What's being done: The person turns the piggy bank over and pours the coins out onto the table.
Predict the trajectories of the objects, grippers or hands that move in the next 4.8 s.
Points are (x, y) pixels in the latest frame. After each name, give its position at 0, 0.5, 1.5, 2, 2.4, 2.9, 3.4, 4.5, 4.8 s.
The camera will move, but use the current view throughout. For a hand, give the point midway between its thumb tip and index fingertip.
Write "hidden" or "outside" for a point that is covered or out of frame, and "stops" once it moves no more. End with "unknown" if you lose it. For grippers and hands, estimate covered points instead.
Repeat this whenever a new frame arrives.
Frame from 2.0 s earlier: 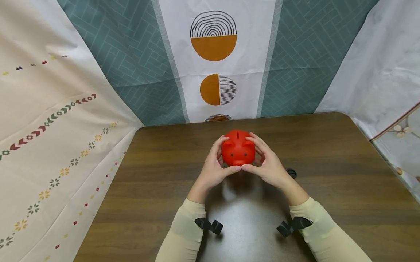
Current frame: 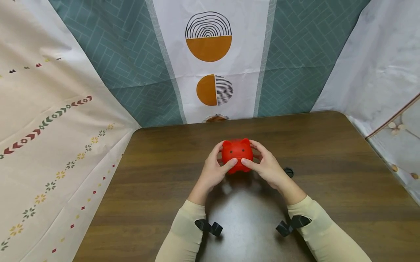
red piggy bank: (237, 155) (238, 142) (237, 147) (237, 149) (238, 154) (237, 157) (238, 160) (238, 149) (237, 143)

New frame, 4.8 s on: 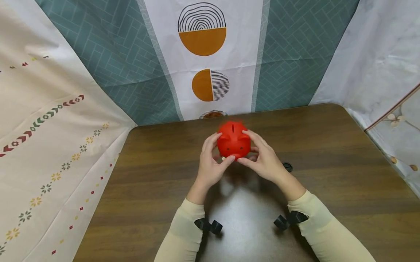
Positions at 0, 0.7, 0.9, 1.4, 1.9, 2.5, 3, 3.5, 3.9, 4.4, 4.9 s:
red piggy bank: (234, 140) (234, 136) (234, 142) (234, 149) (234, 147) (233, 137) (234, 134) (233, 137) (234, 145) (235, 147) (234, 140)

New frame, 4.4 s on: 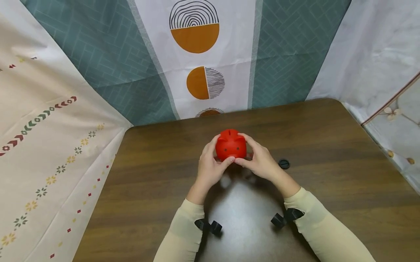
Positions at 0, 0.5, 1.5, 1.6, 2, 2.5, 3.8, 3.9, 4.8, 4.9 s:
red piggy bank: (231, 146) (229, 139) (230, 143) (228, 132) (230, 147) (228, 141) (231, 145) (231, 145) (231, 141) (231, 142)
left hand: (226, 145) (224, 144) (224, 143) (225, 145) (223, 143) (219, 141) (224, 142) stops

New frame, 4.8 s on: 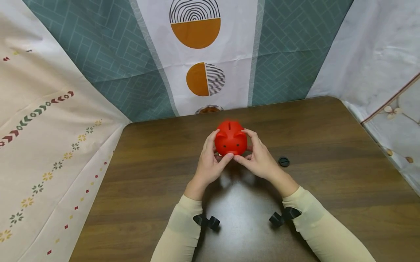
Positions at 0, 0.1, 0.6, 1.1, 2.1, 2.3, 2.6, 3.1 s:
red piggy bank: (231, 138) (231, 139) (230, 137) (220, 142) (189, 154) (187, 156) (185, 158) (184, 159)
left hand: (225, 142) (225, 142) (223, 141) (214, 145) (182, 159) (179, 161) (177, 163) (177, 164)
right hand: (236, 144) (236, 144) (234, 143) (224, 147) (192, 159) (189, 160) (187, 161) (187, 162)

